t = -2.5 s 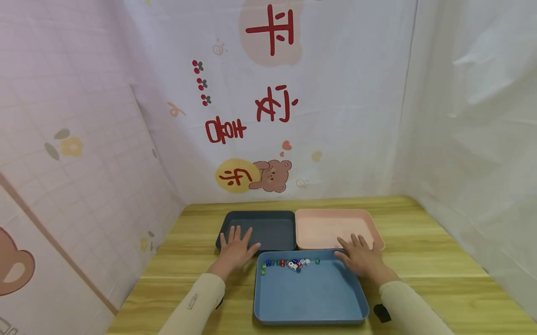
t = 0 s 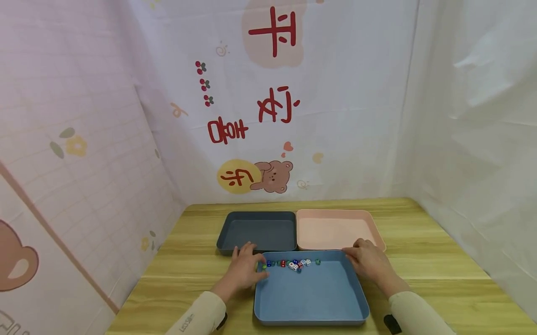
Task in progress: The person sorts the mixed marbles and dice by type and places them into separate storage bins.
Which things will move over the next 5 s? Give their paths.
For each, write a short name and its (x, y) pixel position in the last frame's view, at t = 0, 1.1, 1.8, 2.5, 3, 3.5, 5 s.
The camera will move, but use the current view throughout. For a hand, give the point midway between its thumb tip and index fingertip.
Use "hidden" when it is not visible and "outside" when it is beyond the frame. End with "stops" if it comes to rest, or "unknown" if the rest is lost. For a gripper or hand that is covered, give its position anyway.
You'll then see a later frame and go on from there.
left hand: (267, 272) (264, 277) (264, 275) (263, 266) (256, 251) (250, 238) (255, 224)

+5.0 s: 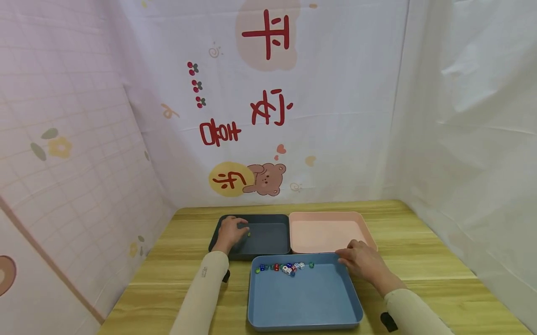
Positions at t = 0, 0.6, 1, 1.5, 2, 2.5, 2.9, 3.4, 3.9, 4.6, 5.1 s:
light green marble: (248, 234) hidden hidden hidden (227, 224) stops
left hand: (248, 227) (247, 229) (248, 227) (252, 231) (257, 239) (259, 250) (261, 260) (263, 269) (261, 273) stops

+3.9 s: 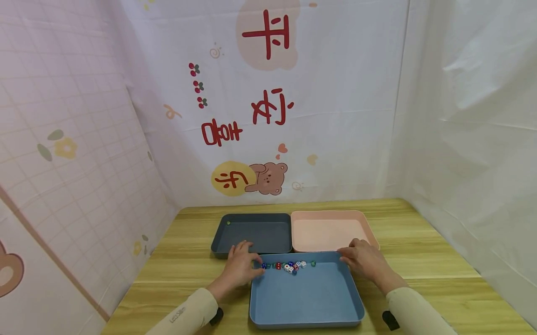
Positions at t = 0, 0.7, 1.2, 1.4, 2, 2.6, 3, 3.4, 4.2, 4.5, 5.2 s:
left hand: (263, 272) (260, 276) (261, 274) (262, 270) (263, 251) (254, 223) (248, 219) (250, 224) (248, 220) (252, 219) (267, 229)

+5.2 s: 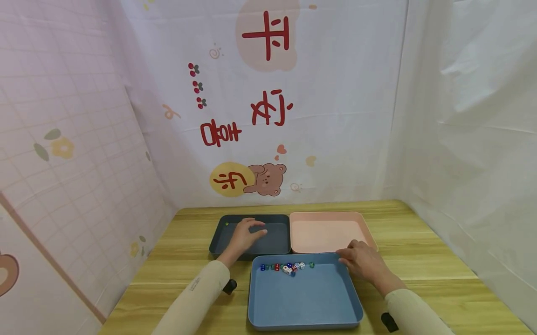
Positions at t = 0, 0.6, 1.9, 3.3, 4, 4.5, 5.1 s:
left hand: (266, 230) (289, 252) (294, 278) (289, 267) (273, 240) (254, 228) (248, 222)

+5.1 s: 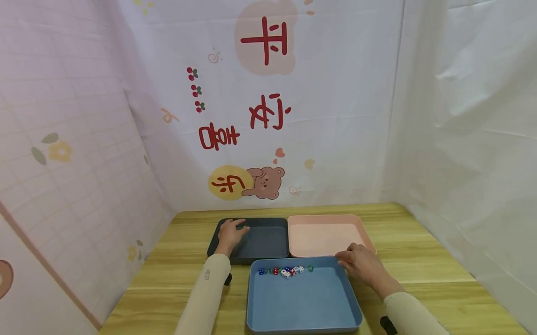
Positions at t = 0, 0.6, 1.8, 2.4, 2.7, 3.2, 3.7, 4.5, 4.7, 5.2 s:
left hand: (246, 225) (246, 228) (263, 240) (266, 255) (266, 264) (267, 271) (266, 275) (266, 277) (267, 273) (267, 259)

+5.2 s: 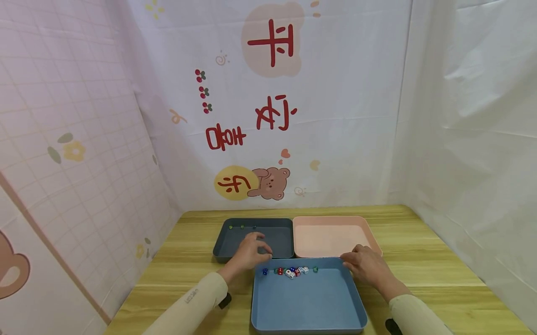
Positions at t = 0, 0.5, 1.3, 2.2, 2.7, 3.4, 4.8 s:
left hand: (272, 259) (267, 242) (258, 228) (258, 225) (257, 224) (255, 226) (268, 267)

